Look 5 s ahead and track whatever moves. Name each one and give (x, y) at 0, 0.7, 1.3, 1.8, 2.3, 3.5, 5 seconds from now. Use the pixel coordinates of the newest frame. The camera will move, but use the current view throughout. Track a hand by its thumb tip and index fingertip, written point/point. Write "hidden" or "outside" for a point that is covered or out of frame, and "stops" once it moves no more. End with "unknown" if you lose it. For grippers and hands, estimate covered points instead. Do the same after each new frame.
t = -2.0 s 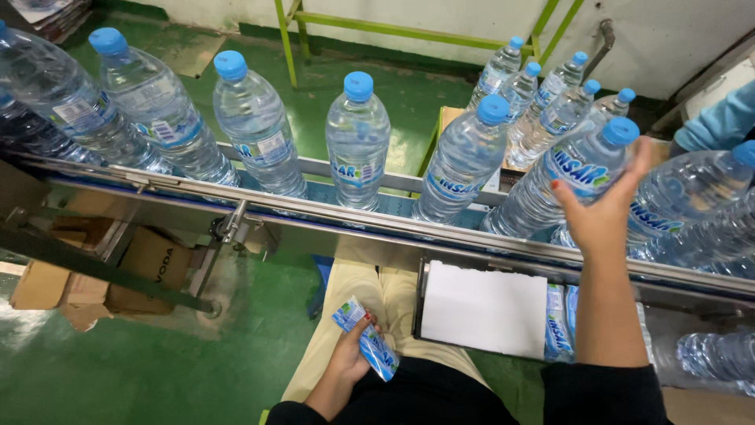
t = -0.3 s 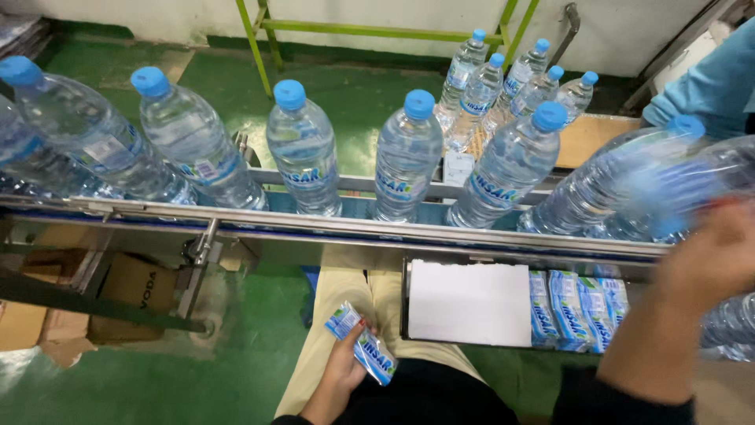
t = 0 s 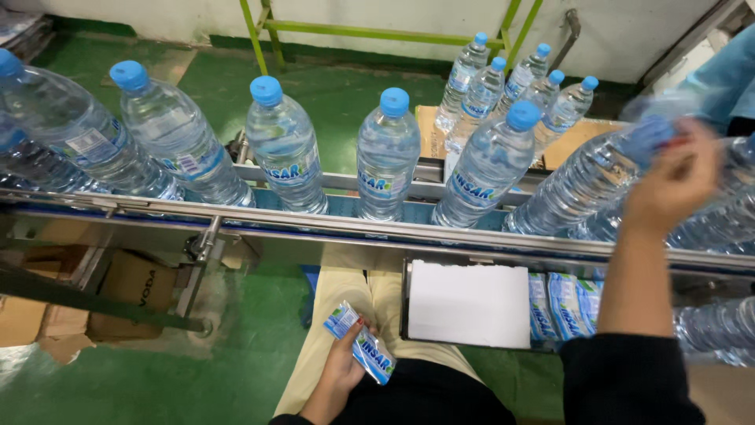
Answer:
stack of blue bottle labels: (361, 342) (356, 343) (360, 338) (366, 346) (362, 342) (350, 353) (382, 347)
blue INSAR label sleeve: (661, 128) (527, 186) (471, 176) stops
blue INSAR label sleeve: hidden hidden hidden (396, 324) hidden (547, 196) (378, 163)
left hand: (361, 323)/(361, 318) (357, 323)/(359, 317) (368, 325)/(367, 318) (368, 329)/(372, 322) (363, 323)/(366, 316) (351, 333)/(354, 325) (388, 330)/(388, 324)
right hand: (686, 149)/(694, 140) (520, 184)/(605, 158) (374, 353)/(388, 325) (411, 316)/(408, 322) unknown

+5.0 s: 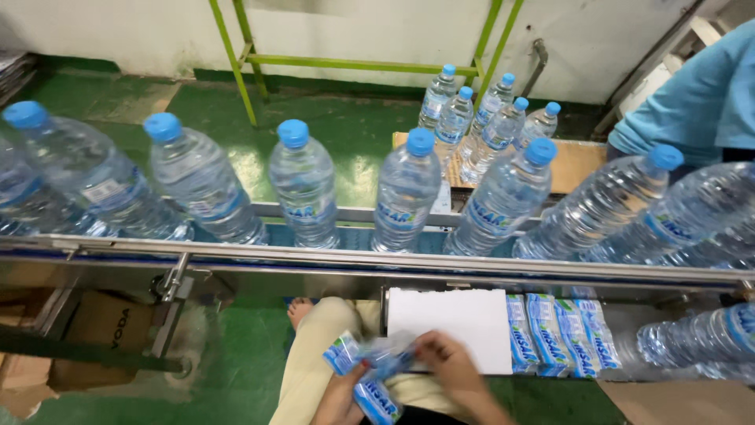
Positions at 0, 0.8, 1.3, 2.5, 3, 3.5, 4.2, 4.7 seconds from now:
blue INSAR label sleeve: (389, 354) (580, 145) (506, 192) (395, 205) stops
blue INSAR label sleeve: hidden hidden hidden hidden (381, 384) (662, 145) (490, 216) (262, 205)
right hand: (416, 352)/(413, 351) (602, 150)/(609, 147) (521, 199)/(581, 148) (371, 392)/(387, 376) (389, 373)/(389, 370) (680, 169)/(690, 181) (497, 214)/(582, 179) (372, 402)/(383, 368)

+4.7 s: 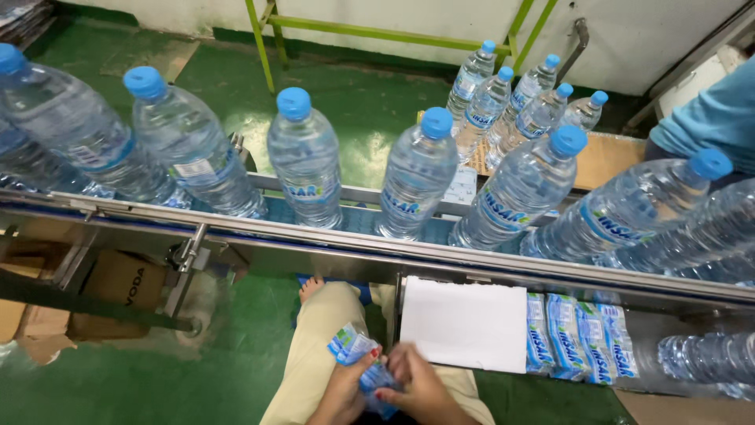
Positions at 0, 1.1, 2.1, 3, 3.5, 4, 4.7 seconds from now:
blue INSAR label sleeve: hidden outside (203, 164) stops
blue INSAR label sleeve: hidden hidden hidden (379, 375) (464, 322) outside (610, 222)
left hand: (375, 353)/(376, 344) (363, 344)/(363, 337) (368, 353)/(367, 339) (367, 348)/(370, 345) (358, 345)/(365, 341) stops
right hand: (380, 386)/(393, 353) outside (563, 229)/(678, 226) (390, 366)/(387, 366) (496, 312)/(480, 316) outside (584, 214)/(697, 194)

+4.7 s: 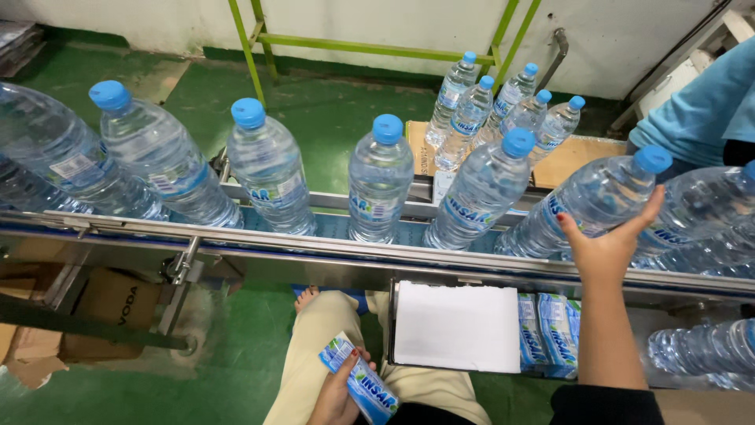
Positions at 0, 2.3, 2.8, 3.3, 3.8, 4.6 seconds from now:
blue INSAR label sleeve: (578, 215) (400, 200) stops
blue INSAR label sleeve: hidden (672, 166) (607, 193) (550, 203) (446, 196) (446, 196)
right hand: (563, 212)/(663, 188) (707, 182)/(703, 189) (580, 199)/(668, 188) (540, 215)/(622, 193) (390, 386)/(406, 343) outside

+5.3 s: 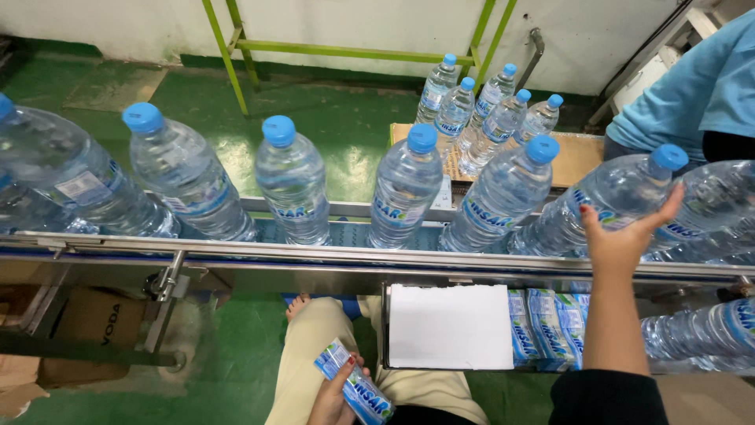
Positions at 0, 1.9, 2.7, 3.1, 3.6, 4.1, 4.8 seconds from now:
blue INSAR label sleeve: (604, 213) (148, 206) stops
blue INSAR label sleeve: hidden (702, 168) (606, 210) (558, 211) stops
right hand: (588, 206)/(680, 186) (696, 169)/(731, 180) (587, 198)/(686, 191) (527, 222)/(629, 197) (456, 194)/(503, 151) (408, 216)/(468, 151) (358, 352)/(373, 301)

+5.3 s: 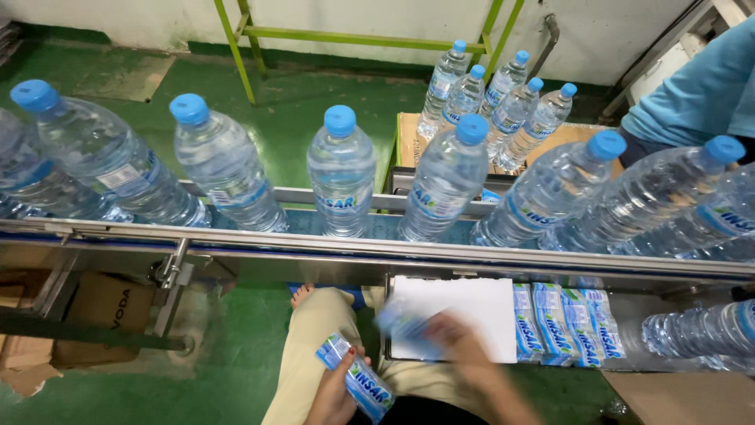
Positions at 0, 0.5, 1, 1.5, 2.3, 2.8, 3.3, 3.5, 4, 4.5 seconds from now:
blue INSAR label sleeve: (410, 327) (662, 150) (596, 187) (537, 206) (465, 192) stops
blue INSAR label sleeve: hidden hidden hidden hidden hidden (403, 333) (679, 151) (641, 169) (568, 202) (525, 198)
left hand: (352, 350)/(357, 348) (353, 348)/(355, 345) (351, 348)/(353, 345) (353, 348)/(356, 346) (357, 348)/(355, 343) (357, 350)/(359, 347) (357, 349)/(357, 351) (356, 349)/(356, 351) (353, 347)/(354, 348) (367, 356)/(368, 348)
right hand: (447, 337)/(434, 327) (681, 155)/(693, 169) (594, 186)/(650, 141) (533, 208)/(608, 156) (398, 335)/(411, 310) (431, 327)/(426, 327) (672, 160)/(699, 165) (625, 166)/(701, 146) (551, 191)/(646, 178) (533, 214)/(623, 196)

